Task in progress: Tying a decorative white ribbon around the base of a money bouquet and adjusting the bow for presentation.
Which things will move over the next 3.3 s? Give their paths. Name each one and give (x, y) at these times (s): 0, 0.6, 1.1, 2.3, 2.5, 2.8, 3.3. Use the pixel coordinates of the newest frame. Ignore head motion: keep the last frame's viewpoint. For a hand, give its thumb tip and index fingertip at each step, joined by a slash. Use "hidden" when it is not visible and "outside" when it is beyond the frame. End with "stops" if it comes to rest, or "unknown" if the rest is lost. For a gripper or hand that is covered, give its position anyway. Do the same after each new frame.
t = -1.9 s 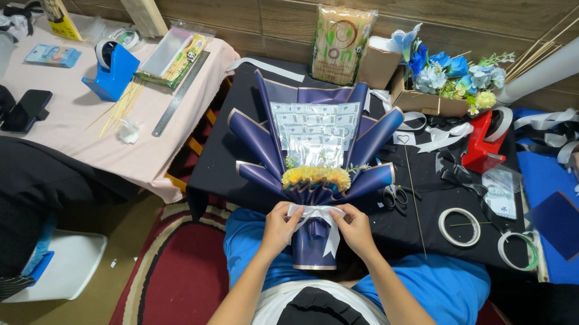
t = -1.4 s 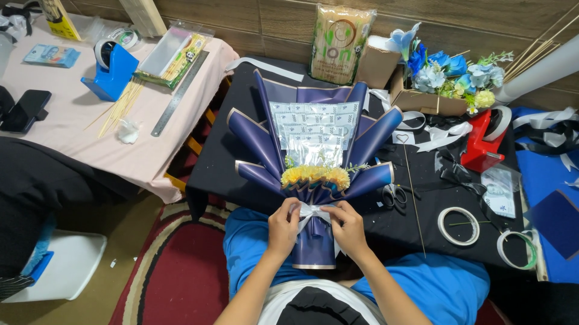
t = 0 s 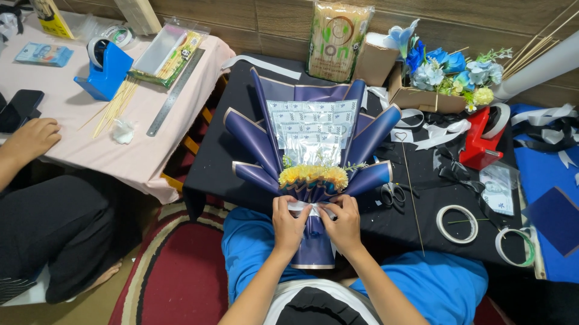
money bouquet in blue wrapping: (312, 167) (312, 165) (312, 165) (313, 166) (312, 167) (320, 158) (325, 158)
white ribbon bow: (314, 209) (313, 209) (313, 210) (312, 214) (310, 219) (313, 230) (319, 240)
small pink card on a stick: (402, 137) (402, 137) (402, 137) (474, 111) outside (456, 77) (433, 41)
left hand: (310, 207)/(294, 203) (310, 208)/(286, 206) (310, 207)/(284, 204) (311, 214)/(304, 209) (308, 219)/(301, 213) (308, 227)/(281, 215) (309, 235)/(296, 209)
right hand: (320, 208)/(321, 206) (318, 212)/(319, 206) (364, 201)/(361, 198) (445, 203)/(445, 195) (464, 171)/(465, 167) (467, 75)/(468, 73) (418, 70)/(421, 64)

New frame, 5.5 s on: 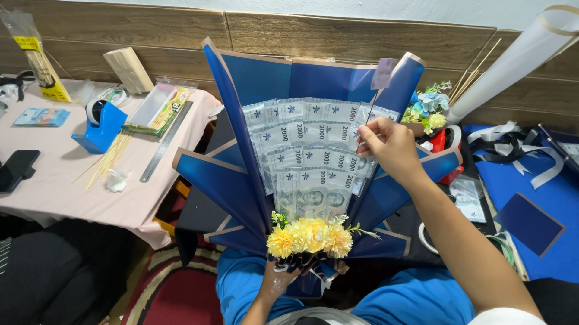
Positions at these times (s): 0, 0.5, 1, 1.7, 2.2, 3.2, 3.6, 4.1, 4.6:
money bouquet in blue wrapping: hidden hidden hidden (312, 186) (314, 190) (301, 105) (317, 67) (325, 58) (330, 58)
white ribbon bow: hidden hidden hidden (317, 270) (318, 274) (302, 179) (317, 138) (322, 125) (325, 121)
small pink card on a stick: (383, 76) (374, 87) (386, 76) (372, 91) (367, 102) (347, 1) outside outside outside
right hand: (362, 127)/(361, 131) (358, 136)/(360, 134) (366, 126)/(368, 125) (353, 143)/(357, 144) (351, 147)/(355, 156) (401, 217)/(398, 214) (393, 227)/(392, 226) (393, 227)/(388, 228) (394, 228)/(389, 230)

